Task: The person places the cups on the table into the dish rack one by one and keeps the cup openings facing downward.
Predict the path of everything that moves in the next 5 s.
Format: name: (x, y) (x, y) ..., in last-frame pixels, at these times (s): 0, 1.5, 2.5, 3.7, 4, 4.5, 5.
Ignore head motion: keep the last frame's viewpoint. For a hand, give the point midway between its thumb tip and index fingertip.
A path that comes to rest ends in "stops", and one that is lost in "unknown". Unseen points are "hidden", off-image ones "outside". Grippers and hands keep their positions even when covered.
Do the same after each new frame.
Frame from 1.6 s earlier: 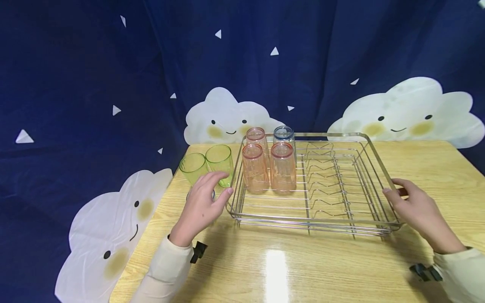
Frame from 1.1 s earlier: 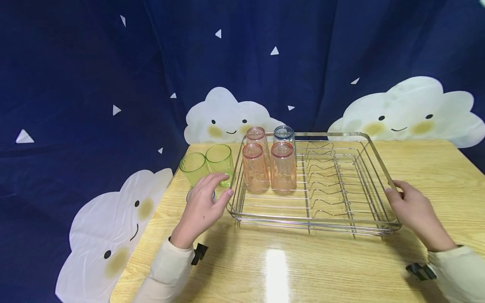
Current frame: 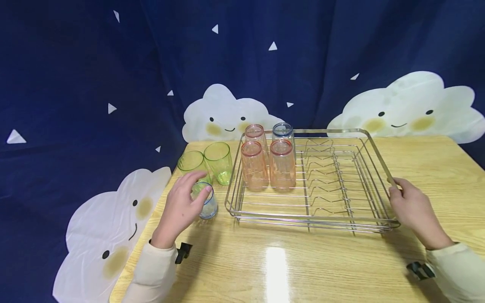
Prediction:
short clear blue cup: (205, 202) (205, 202) (205, 201) (201, 185) (205, 183) (221, 179) (247, 182)
left hand: (211, 180) (207, 191) (208, 193) (201, 176) (204, 175) (221, 174) (247, 177)
right hand: (393, 181) (394, 183) (394, 182) (394, 183) (391, 183) (404, 170) (373, 178)

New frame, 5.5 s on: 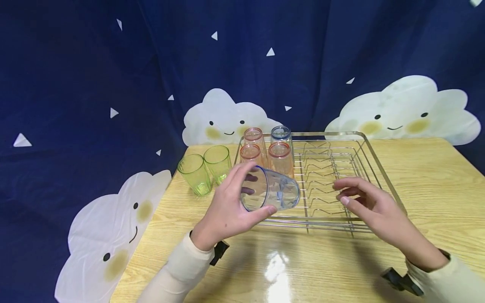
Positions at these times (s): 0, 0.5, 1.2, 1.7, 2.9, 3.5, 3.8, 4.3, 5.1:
short clear blue cup: (270, 189) (286, 197) (296, 202) (313, 196) (357, 176) (359, 167) (360, 160) (364, 150) (361, 139)
left hand: (270, 184) (286, 194) (294, 199) (253, 179) (235, 182) stops
right hand: (339, 191) (317, 194) (310, 203) (327, 197) (370, 177) (371, 166) (370, 157) (373, 143) (367, 129)

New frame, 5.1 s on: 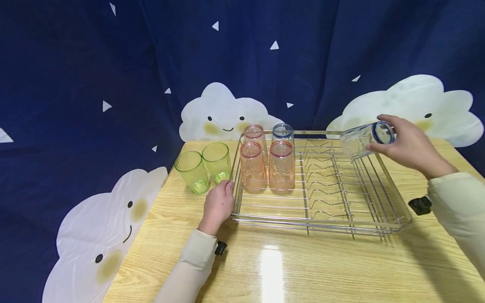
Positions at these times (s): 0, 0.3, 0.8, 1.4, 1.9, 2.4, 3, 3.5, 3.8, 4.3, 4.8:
short clear blue cup: (366, 140) (360, 139) (356, 140) (348, 152) (347, 156) stops
left hand: (235, 183) (235, 182) (235, 182) (235, 183) (235, 182) (235, 181) (235, 182) (235, 187) (234, 183) (217, 178) (213, 169)
right hand: (373, 129) (366, 128) (363, 132) (353, 146) (353, 151) (354, 151) (354, 147) (369, 147) (380, 157) (393, 169) (396, 179)

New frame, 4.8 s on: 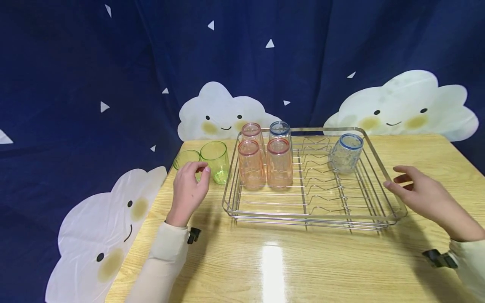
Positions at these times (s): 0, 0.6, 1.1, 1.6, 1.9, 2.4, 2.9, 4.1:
left hand: (211, 167) (209, 157) (208, 153) (217, 145) (220, 144) (222, 148) (222, 149) (223, 143)
right hand: (392, 174) (386, 181) (384, 183) stops

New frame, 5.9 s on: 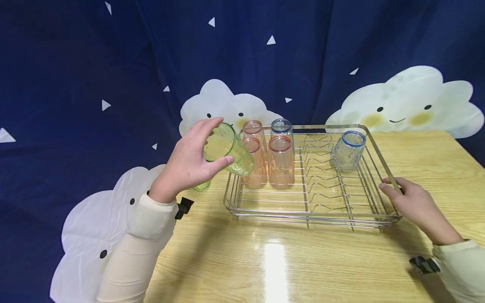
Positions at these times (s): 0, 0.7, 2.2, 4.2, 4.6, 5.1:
tall translucent green cup: (229, 150) (258, 158) (297, 173) (327, 178) (333, 174) (344, 171)
left hand: (230, 139) (261, 150) (293, 168) (240, 173) (234, 175) (235, 180)
right hand: (384, 181) (389, 182) (330, 180) (354, 169) (360, 167) (371, 163)

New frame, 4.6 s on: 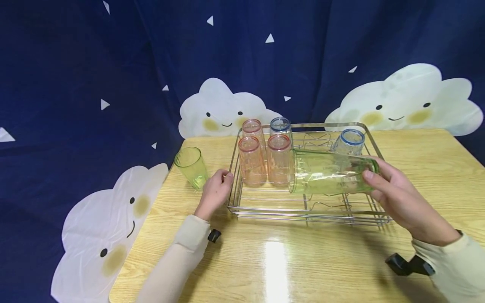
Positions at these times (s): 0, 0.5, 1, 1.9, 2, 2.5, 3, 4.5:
tall translucent green cup: (332, 173) (343, 169) (356, 166) (338, 158) (334, 158) (306, 160) (285, 162) (255, 183)
right hand: (358, 165) (370, 161) (384, 156) (357, 142) (352, 141) (312, 144) (286, 148) (250, 172)

